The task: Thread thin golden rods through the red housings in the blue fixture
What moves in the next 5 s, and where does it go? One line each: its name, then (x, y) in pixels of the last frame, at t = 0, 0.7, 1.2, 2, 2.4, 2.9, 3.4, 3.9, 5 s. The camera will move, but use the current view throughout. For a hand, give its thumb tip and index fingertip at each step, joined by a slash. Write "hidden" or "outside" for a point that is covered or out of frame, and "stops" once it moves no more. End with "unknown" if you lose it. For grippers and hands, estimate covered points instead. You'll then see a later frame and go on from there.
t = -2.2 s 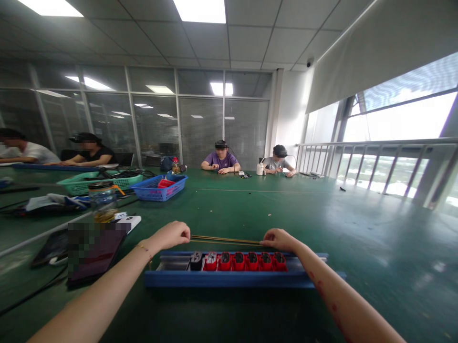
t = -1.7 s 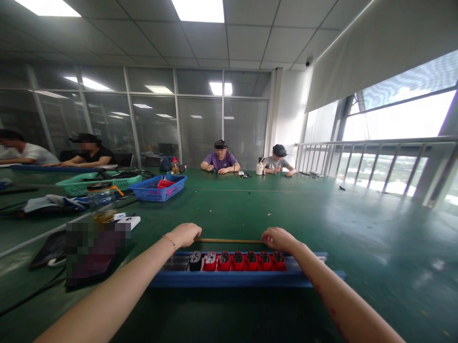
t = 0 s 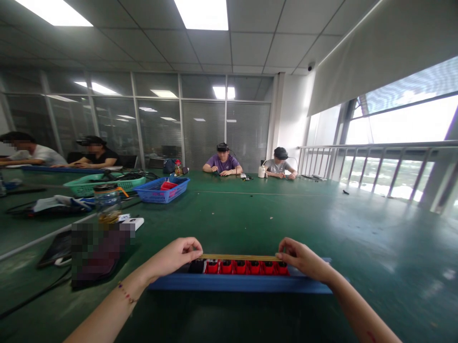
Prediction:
thin golden rod: (239, 258) (238, 257) (238, 258) (240, 260) (236, 259) (236, 259) (236, 259) (236, 259) (227, 237)
thin golden rod: (239, 256) (238, 255) (238, 254) (235, 243) (231, 246) stops
thin golden rod: (239, 257) (238, 256) (238, 257) (242, 258) (241, 257) (242, 249) (234, 245) (235, 247) (231, 248)
left hand: (203, 252)/(202, 255) (202, 250)/(200, 255) (200, 251)/(197, 256) (197, 252)/(193, 257) (191, 252)/(188, 260) (191, 236)/(191, 239) (195, 238)/(193, 241) (201, 242)/(200, 245) (183, 230)/(181, 232)
right hand: (278, 256)/(281, 255) (278, 257)/(277, 256) (279, 253)/(277, 257) (272, 243)/(269, 243) (275, 249)/(267, 249) (275, 249)/(269, 249) (272, 244)/(269, 244) (274, 249)/(269, 249) (274, 249)/(269, 249)

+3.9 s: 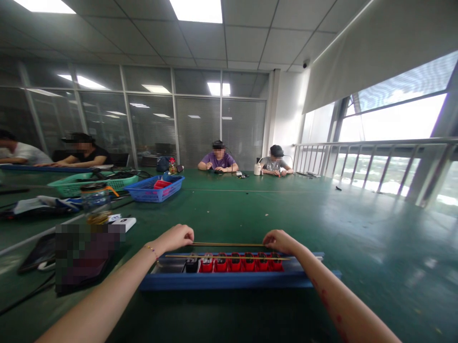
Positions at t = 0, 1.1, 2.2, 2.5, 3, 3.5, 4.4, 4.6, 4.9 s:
thin golden rod: (229, 257) (221, 235) (230, 247) (231, 231) (232, 244) (232, 257) stops
thin golden rod: (228, 244) (225, 243) (230, 246) (231, 231) (233, 241) (232, 254) (232, 251) (231, 246) (233, 238)
thin golden rod: (229, 245) (225, 246) (230, 247) (231, 231) (232, 243) (232, 256) stops
left hand: (195, 241)/(194, 243) (175, 229)/(173, 231) (193, 247)/(200, 247) (195, 236)/(197, 236) (195, 236)/(196, 240) (193, 251)/(192, 254) (193, 252)/(189, 257) (192, 247)/(191, 250) (194, 235)/(194, 239)
right hand: (269, 245)/(264, 245) (269, 245)/(264, 245) (270, 248)/(264, 245) (272, 234)/(267, 234) (277, 245)/(272, 242) (272, 253)/(273, 253) (276, 248)/(274, 248) (274, 244)/(272, 243) (276, 237)/(274, 236)

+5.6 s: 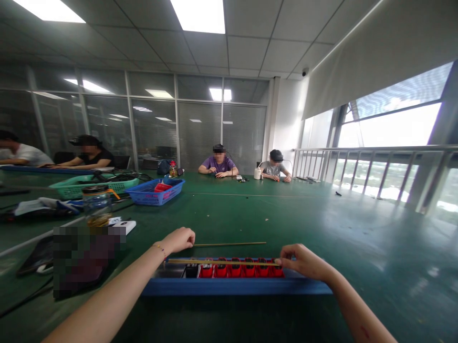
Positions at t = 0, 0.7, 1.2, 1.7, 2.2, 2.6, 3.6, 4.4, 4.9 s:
thin golden rod: (225, 263) (230, 263) (231, 265) (231, 265) (231, 265) (234, 264) (229, 248) (230, 250) (232, 238)
thin golden rod: (225, 262) (230, 260) (231, 249) (227, 247) (229, 249) (229, 249) (229, 249) (230, 250) (232, 238)
left hand: (192, 245)/(193, 247) (183, 266)/(180, 270) (189, 254)/(186, 259) (188, 248)/(188, 249) (197, 243)/(198, 243) (186, 262)/(185, 261) (192, 249)/(191, 250) (187, 248)/(195, 249) (192, 239)/(196, 239)
right hand: (279, 262)/(283, 268) (278, 261)/(283, 264) (274, 246)/(277, 251) (264, 246)/(262, 248) (267, 248)/(262, 248) (267, 249)/(263, 250) (268, 230)/(264, 236) (270, 252)/(265, 250) (276, 240)/(273, 238)

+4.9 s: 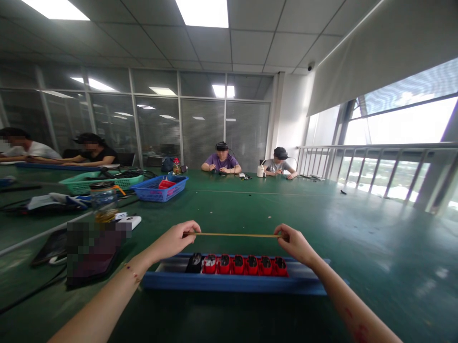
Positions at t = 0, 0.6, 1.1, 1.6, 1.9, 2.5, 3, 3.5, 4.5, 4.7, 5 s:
thin golden rod: (235, 235) (236, 260) stops
thin golden rod: (235, 234) (236, 257) (237, 257) (240, 252) (244, 249) (244, 242) (235, 246) stops
thin golden rod: (235, 235) (236, 259) (237, 258) (238, 259) (239, 259) (241, 259) (241, 258) (243, 250) (238, 247) (235, 246) (233, 245)
left hand: (196, 235)/(200, 235) (196, 251)/(195, 253) (197, 251)/(197, 255) (198, 253)/(199, 254) (198, 252)/(199, 254) (193, 253)/(193, 255) (189, 253)/(184, 260) (189, 236)/(191, 238) (202, 244)/(200, 246) (201, 238)/(197, 243) (192, 254)/(191, 257)
right hand: (280, 238)/(276, 236) (281, 258)/(279, 259) (282, 258)/(279, 258) (283, 250)/(282, 250) (289, 248)/(283, 247) (287, 243)/(282, 245) (279, 247)/(274, 250) stops

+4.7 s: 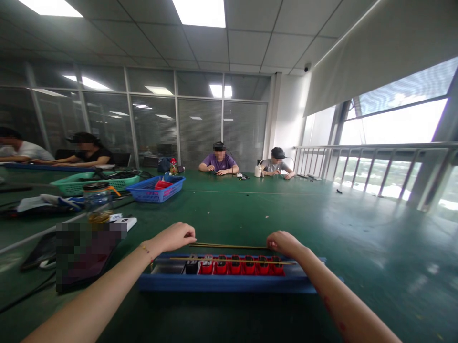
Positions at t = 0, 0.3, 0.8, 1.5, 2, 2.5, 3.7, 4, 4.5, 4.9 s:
thin golden rod: (231, 260) (235, 261) (234, 247) (231, 248) (233, 246) (235, 237) (232, 259) stops
thin golden rod: (230, 247) (230, 247) (230, 247) (230, 247) (233, 245) (235, 236) (232, 256) (232, 255) (237, 243) (230, 243)
thin golden rod: (232, 246) (230, 244) (230, 244) (230, 244) (233, 245) (235, 237) (232, 258) (232, 258) (234, 258) (237, 258)
left hand: (197, 238)/(194, 243) (188, 254)/(187, 258) (185, 232)/(185, 236) (191, 243)/(191, 246) (195, 246)/(202, 243) (195, 239)/(197, 240) (195, 254)/(190, 259) (194, 255)/(191, 259) (192, 255)/(190, 251) (191, 254)/(187, 259)
right hand: (275, 245)/(269, 249) (274, 245)/(269, 250) (274, 247)/(268, 249) (271, 240)/(267, 239) (273, 246)/(269, 249) (274, 236)/(269, 234) (275, 255)/(272, 256) (274, 255)/(271, 254) (285, 237)/(282, 239) (271, 245)/(267, 246)

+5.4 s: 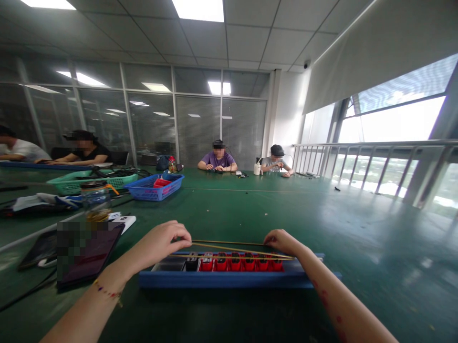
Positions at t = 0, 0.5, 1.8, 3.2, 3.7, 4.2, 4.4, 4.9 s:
thin golden rod: (232, 257) (232, 257) (236, 253) (231, 244) (233, 234) (237, 247) (236, 250) (234, 255)
thin golden rod: (230, 242) (231, 243) (231, 243) (231, 244) (233, 233) (237, 244) (236, 247) (234, 252)
thin golden rod: (240, 251) (236, 243) (229, 245) (231, 245) (233, 234) (237, 246) (236, 250) (234, 254)
left hand: (192, 243)/(190, 247) (197, 236)/(194, 239) (188, 248)/(187, 252) (196, 242)/(199, 243) (197, 237)/(200, 238) (196, 239)/(199, 240) (195, 244)/(197, 244) (195, 248)/(196, 250)
right hand: (271, 243)/(264, 244) (269, 234)/(266, 236) (270, 244)/(262, 245) (272, 247)/(262, 246) (272, 237)/(267, 236) (285, 250)/(276, 241) (281, 247)/(277, 243) (277, 250)/(272, 247)

